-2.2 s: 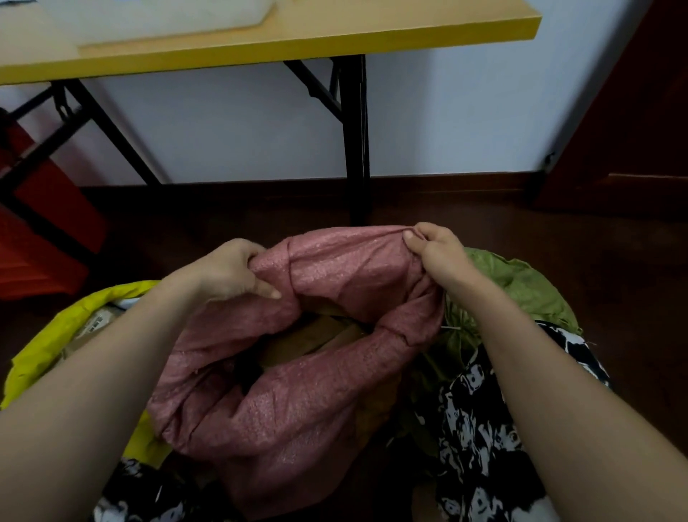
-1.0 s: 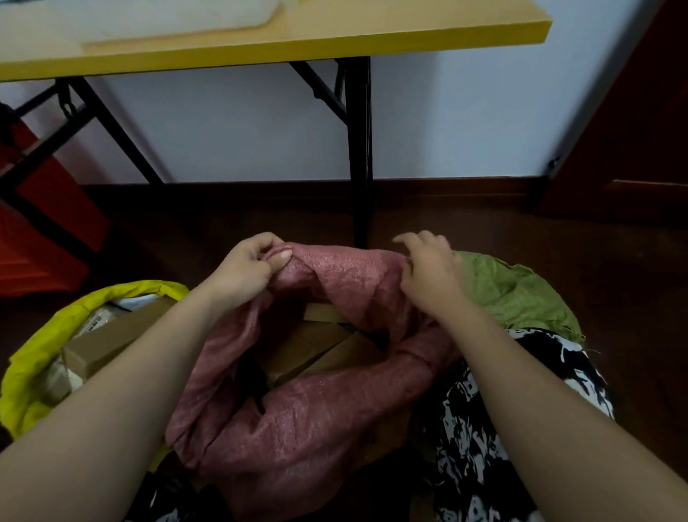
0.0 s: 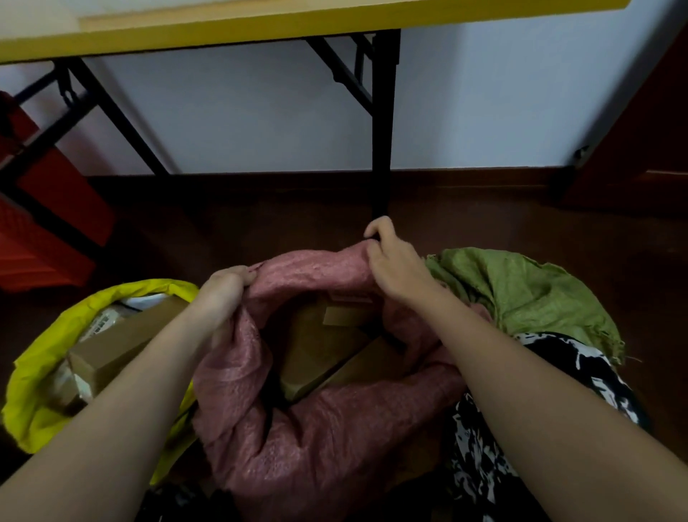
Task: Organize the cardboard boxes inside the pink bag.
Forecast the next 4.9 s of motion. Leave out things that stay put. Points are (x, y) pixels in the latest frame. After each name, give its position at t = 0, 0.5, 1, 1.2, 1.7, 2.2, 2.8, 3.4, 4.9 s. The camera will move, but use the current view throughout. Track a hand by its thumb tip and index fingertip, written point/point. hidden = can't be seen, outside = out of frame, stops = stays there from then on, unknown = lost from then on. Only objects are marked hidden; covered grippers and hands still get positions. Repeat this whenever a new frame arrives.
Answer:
pink woven bag: (328, 387) (322, 389) (320, 384) (316, 385) (312, 382) (317, 381) (311, 384) (313, 393) (307, 387)
left hand: (258, 272)/(275, 270) (244, 301)/(231, 294) (243, 287)/(252, 286) (278, 313)/(260, 304) (221, 302)/(217, 302) (257, 316)/(246, 312) (235, 318)/(241, 292) (242, 321)/(217, 345) (265, 364)/(273, 366)
right hand: (366, 237)/(368, 233) (334, 263)/(359, 280) (358, 239)/(353, 242) (359, 234)/(352, 240) (351, 234)/(351, 249) (364, 228)/(362, 238) (285, 298)/(275, 253) (283, 258)/(292, 277) (312, 384)/(311, 387)

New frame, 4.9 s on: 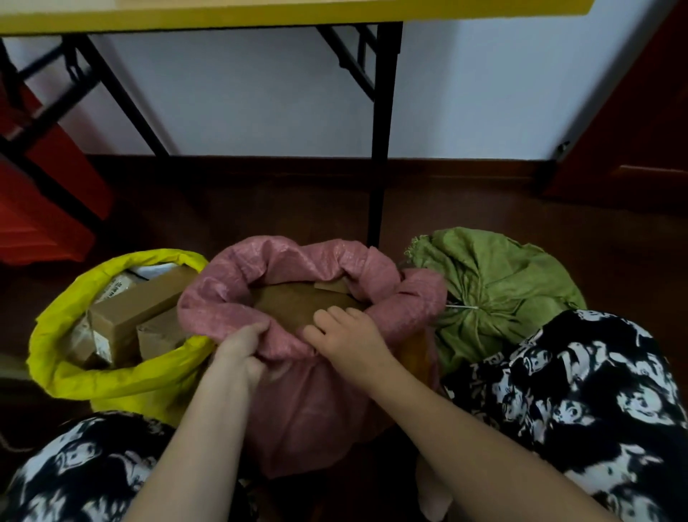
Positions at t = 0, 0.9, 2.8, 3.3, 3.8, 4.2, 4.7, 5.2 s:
pink woven bag: (312, 339) (314, 351) (316, 355) (317, 354) (316, 351) (312, 350) (308, 349) (308, 344)
left hand: (274, 319)/(281, 323) (255, 334)/(272, 332) unknown
right hand: (317, 334)/(316, 337) (412, 326)/(395, 312) (432, 326)/(423, 320) (428, 320)/(445, 311) (442, 327)/(432, 321) (409, 304)/(431, 297) (433, 310)/(412, 321) (433, 299)/(418, 295)

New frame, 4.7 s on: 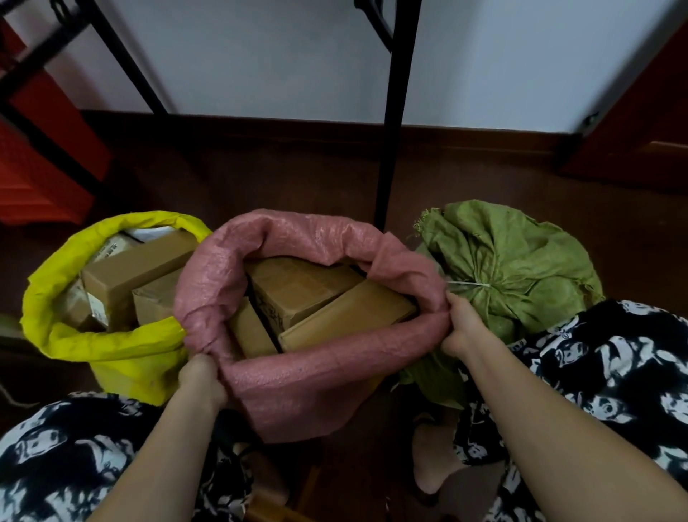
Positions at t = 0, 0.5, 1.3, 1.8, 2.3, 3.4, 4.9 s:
pink woven bag: (310, 321) (310, 316) (324, 307) (323, 305) (319, 304) (321, 312) (314, 307)
left hand: (212, 354)/(217, 351) (335, 258)/(355, 212) (331, 218)/(343, 223) (347, 205)/(356, 206) (313, 221)/(312, 215) (272, 239)/(253, 227) (232, 243)/(231, 239)
right hand: (442, 287)/(419, 297) (443, 276)/(427, 271) (431, 257)/(433, 276) (381, 227)/(378, 223) (397, 216)/(387, 225) (342, 200)/(338, 213) (299, 198)/(295, 213)

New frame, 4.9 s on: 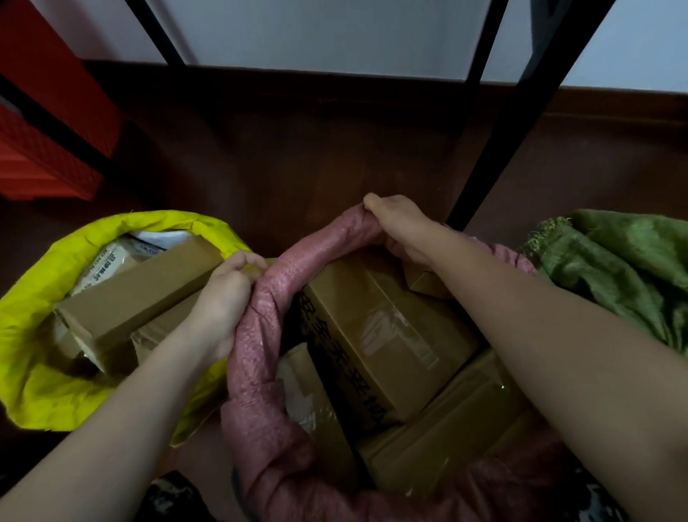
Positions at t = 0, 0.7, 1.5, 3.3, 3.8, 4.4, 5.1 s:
pink woven bag: (387, 371) (391, 367) (415, 386) (396, 383) (399, 393) (405, 389) (393, 387)
left hand: (269, 267)/(267, 265) (254, 287)/(255, 281) (274, 346)/(219, 323) (233, 453)/(257, 410) (289, 433)/(195, 470) (245, 471)/(239, 452) (335, 402)/(318, 362)
right hand: (364, 198)/(358, 220) (371, 215)/(377, 187) (309, 433)/(291, 417) (542, 452)/(522, 430) (543, 419)/(526, 414) (568, 449)/(562, 417) (530, 372)/(574, 332)

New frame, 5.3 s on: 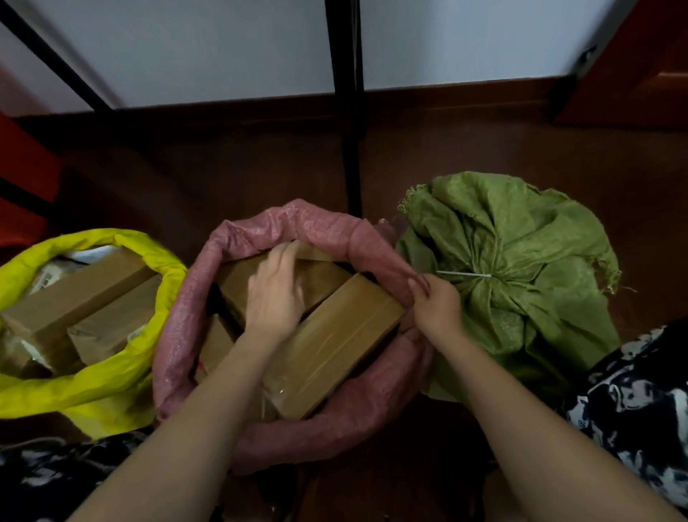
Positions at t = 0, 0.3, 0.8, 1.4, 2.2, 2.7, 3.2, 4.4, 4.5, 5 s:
green woven bag: (511, 288) (511, 288) (511, 288) (511, 288) (511, 288) (511, 288) (511, 288) (511, 288) (511, 306) (501, 306)
white zip tie: (466, 274) (466, 274) (466, 274) (466, 274) (466, 274) (466, 274) (466, 274) (466, 274) (465, 287) (481, 284)
left hand: (296, 282)/(296, 240) (352, 251)/(365, 232) (359, 226)/(355, 227) (274, 230)/(271, 225) (269, 216)/(259, 223) (214, 275)/(211, 255) (189, 249)/(188, 242) (393, 356)/(396, 356) (417, 336)/(420, 332) (480, 286)/(475, 278)
right hand: (413, 278)/(410, 285) (416, 271)/(404, 274) (375, 273)/(390, 277) (412, 259)/(400, 270) (422, 261)/(425, 254) (392, 264)/(399, 257) (413, 251)/(410, 251) (461, 315)/(448, 311) (502, 297)/(486, 291) (515, 282)/(501, 275)

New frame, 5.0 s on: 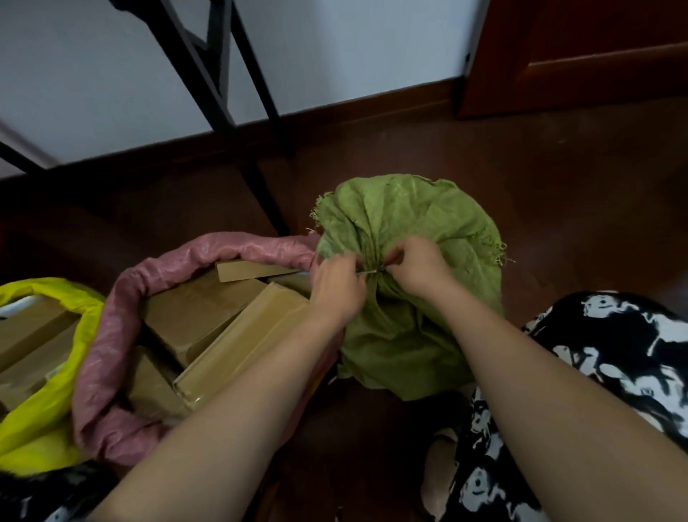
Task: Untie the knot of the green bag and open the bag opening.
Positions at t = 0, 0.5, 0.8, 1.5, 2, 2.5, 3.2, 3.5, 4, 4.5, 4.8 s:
white zip tie: (369, 271) (375, 260) (365, 254) (353, 248) (357, 241) (357, 240) (345, 242) (348, 236) (343, 241) (347, 239) (351, 241)
left hand: (363, 273)/(360, 267) (359, 259)/(365, 264) (355, 253)/(358, 258) (345, 249)/(351, 254) (350, 242)/(359, 249) (349, 243)/(352, 241) (358, 242)/(368, 230) (362, 245)/(360, 227) (352, 256)/(354, 238) (354, 248)/(358, 233) (359, 244)/(363, 237)
right hand: (393, 264)/(382, 260) (393, 262)/(387, 257) (381, 261)/(363, 242) (363, 252)/(361, 242) (360, 246)/(366, 240) (367, 244)/(367, 239) (365, 242)/(371, 234) (365, 240)/(367, 227) (360, 242)/(357, 235) (362, 240)/(364, 238) (363, 240)/(365, 240)

